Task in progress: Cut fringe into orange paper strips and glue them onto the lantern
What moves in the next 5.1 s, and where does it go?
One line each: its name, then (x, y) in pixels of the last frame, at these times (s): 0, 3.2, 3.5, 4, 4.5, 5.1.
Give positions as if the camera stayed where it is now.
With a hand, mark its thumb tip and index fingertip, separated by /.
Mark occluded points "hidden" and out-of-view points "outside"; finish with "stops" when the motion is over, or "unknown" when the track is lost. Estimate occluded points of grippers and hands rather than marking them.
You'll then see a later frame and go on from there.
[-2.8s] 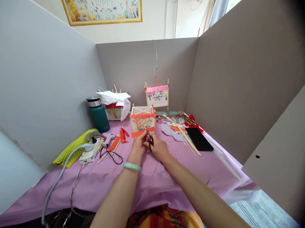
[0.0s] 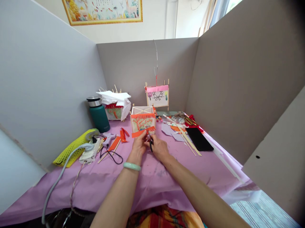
left hand: (147, 130)/(145, 132) (154, 130)/(157, 133) (139, 129)/(136, 128) (133, 127)/(134, 130) (140, 128)/(141, 129) (140, 129)/(141, 129)

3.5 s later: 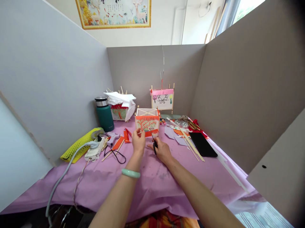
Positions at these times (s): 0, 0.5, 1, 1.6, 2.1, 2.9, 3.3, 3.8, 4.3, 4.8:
left hand: (143, 131)/(140, 129) (138, 128)/(138, 131) (145, 130)/(145, 131) (144, 130)/(145, 131) (145, 130)/(146, 130) (152, 132)/(150, 135) (151, 133)/(150, 136) stops

